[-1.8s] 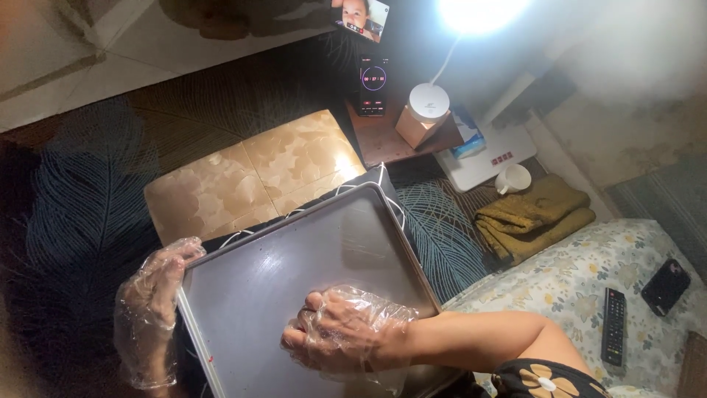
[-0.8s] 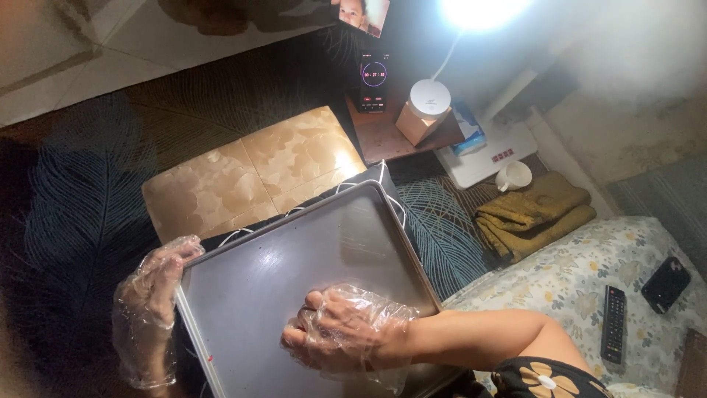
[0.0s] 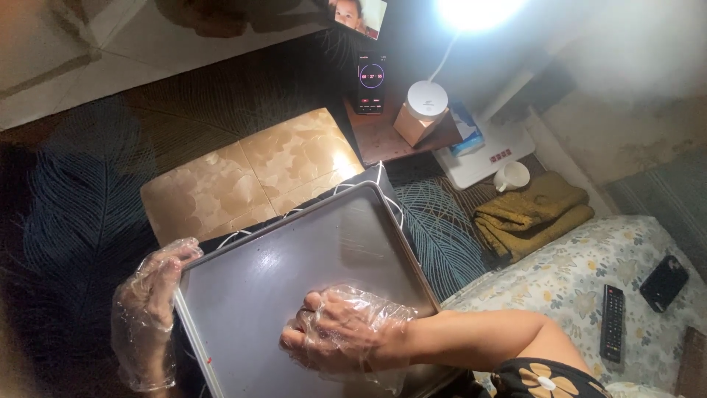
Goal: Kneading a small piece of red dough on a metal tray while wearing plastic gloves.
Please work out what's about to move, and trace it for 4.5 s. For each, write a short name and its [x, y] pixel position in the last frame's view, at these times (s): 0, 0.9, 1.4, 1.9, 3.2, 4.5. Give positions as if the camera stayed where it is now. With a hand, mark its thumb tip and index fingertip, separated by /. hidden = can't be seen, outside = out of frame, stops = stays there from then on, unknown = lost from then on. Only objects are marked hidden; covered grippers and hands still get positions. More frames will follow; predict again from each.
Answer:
right hand: [290, 344]/[300, 340] [290, 346]/[299, 341] [291, 345]/[299, 341] [293, 351]/[299, 341] [300, 356]/[293, 340] [293, 348]/[300, 339]

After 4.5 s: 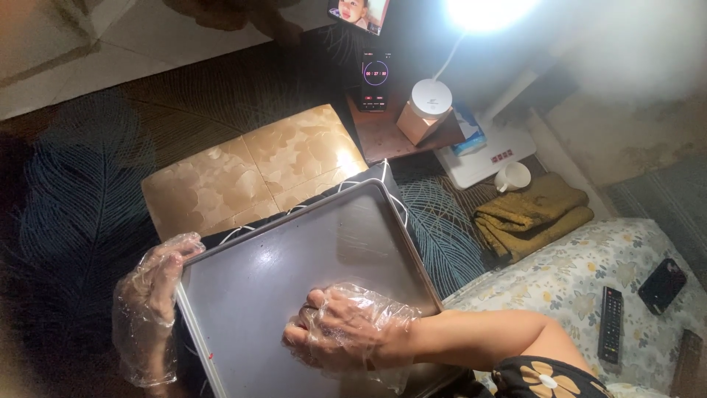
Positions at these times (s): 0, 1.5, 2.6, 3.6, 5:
right hand: [295, 346]/[302, 337] [298, 353]/[295, 335] [297, 348]/[298, 336] [297, 348]/[297, 335] [302, 355]/[288, 332]

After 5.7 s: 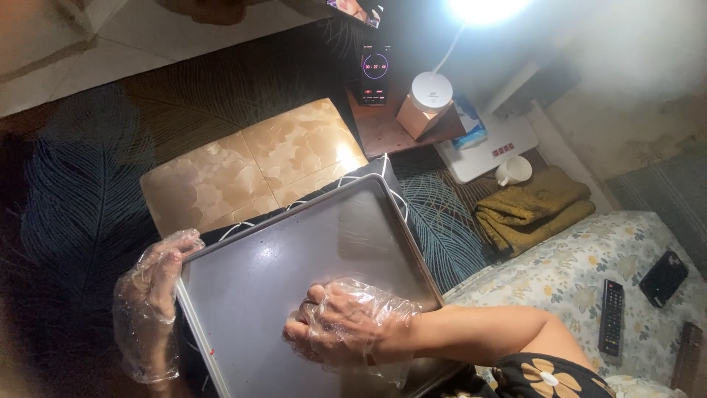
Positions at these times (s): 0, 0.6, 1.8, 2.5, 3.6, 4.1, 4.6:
right hand: [295, 342]/[303, 333] [295, 341]/[299, 335] [296, 337]/[300, 332] [295, 334]/[303, 332] [321, 344]/[297, 330] [320, 359]/[293, 372] [294, 369]/[303, 363]

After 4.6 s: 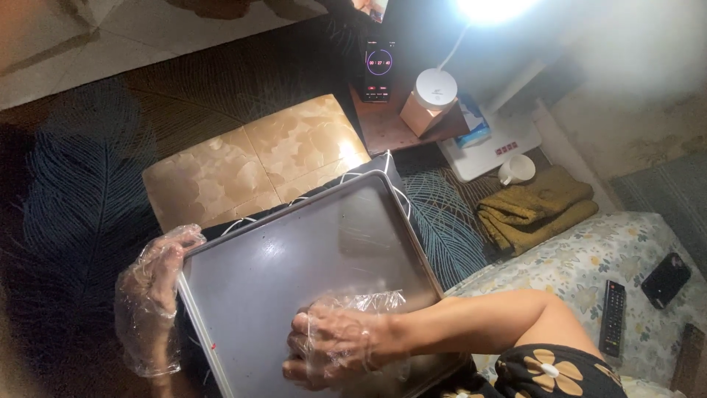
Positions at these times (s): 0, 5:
right hand: [295, 365]/[304, 359] [344, 349]/[295, 374]

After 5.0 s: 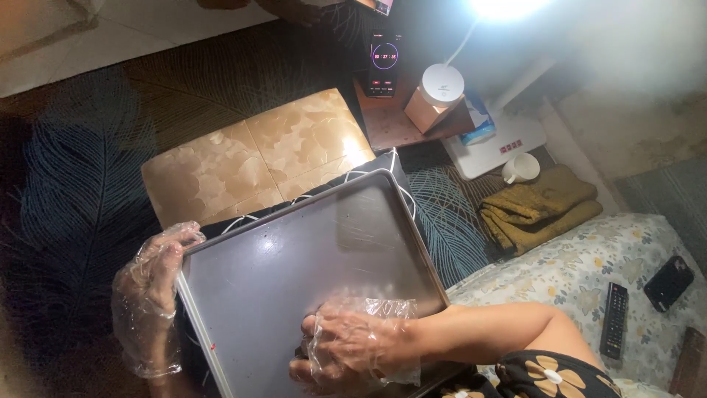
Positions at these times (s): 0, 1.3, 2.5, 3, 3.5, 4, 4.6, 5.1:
right hand: [345, 343]/[297, 368] [294, 339]/[312, 317] [296, 323]/[301, 317] [297, 327]/[295, 312] [296, 323]/[304, 317] [295, 332]/[306, 319] [296, 326]/[300, 315] [323, 332]/[299, 314]

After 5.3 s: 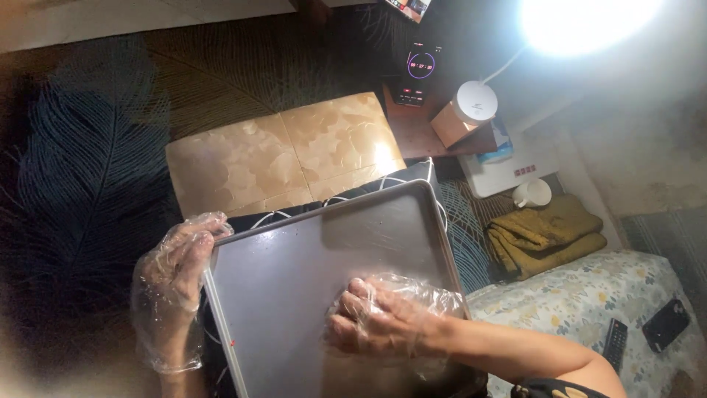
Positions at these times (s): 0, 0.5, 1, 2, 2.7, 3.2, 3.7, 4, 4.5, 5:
small piece of red dough: hidden hidden hidden [360, 353] [322, 346] stops
right hand: [325, 342]/[333, 321] [357, 333]/[350, 337] [322, 360]/[326, 349] [328, 364]/[327, 359] [335, 361]/[307, 353] [331, 362]/[308, 330] [334, 366]/[307, 357] [333, 359]/[309, 353] [327, 376]/[307, 359] [326, 378]/[311, 357]

